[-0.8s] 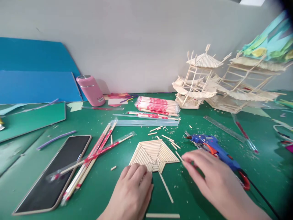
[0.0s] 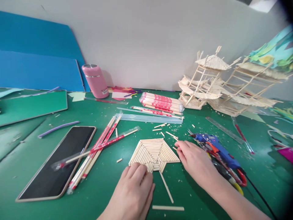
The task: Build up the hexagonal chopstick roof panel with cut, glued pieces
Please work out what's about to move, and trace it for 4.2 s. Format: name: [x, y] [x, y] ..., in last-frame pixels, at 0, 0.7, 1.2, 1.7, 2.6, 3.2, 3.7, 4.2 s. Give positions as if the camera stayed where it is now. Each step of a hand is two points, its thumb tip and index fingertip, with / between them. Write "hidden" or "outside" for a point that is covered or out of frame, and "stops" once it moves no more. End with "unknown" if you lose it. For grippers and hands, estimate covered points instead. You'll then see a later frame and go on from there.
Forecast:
short cut chopstick piece: [175, 149] [180, 149] [160, 172] [156, 171] [156, 171] [159, 172] stops
left hand: [151, 183]/[153, 188] [145, 172]/[151, 174] [149, 168]/[153, 171] [149, 169]/[155, 172] [150, 171]/[157, 173] [152, 173]/[156, 179] stops
right hand: [180, 149]/[176, 149] [185, 151]/[181, 152] [164, 174]/[161, 175] [168, 174]/[163, 181] [165, 176]/[165, 184] [166, 172]/[168, 175] [166, 173]/[167, 178] [163, 173]/[160, 177]

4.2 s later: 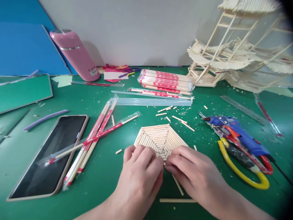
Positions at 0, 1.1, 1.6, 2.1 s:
short cut chopstick piece: [165, 164] [150, 168] [148, 169] [221, 218]
yellow and black handled shears: [237, 156] [237, 156] [229, 153] [221, 169]
red-handled scissors: [244, 149] [234, 140] [228, 144] [216, 153]
left hand: [158, 165]/[162, 170] [151, 176]/[152, 177] [151, 176]/[150, 180] outside
right hand: [170, 166]/[167, 169] [242, 141]/[241, 133] [241, 164]/[238, 148] [225, 182]/[234, 155]

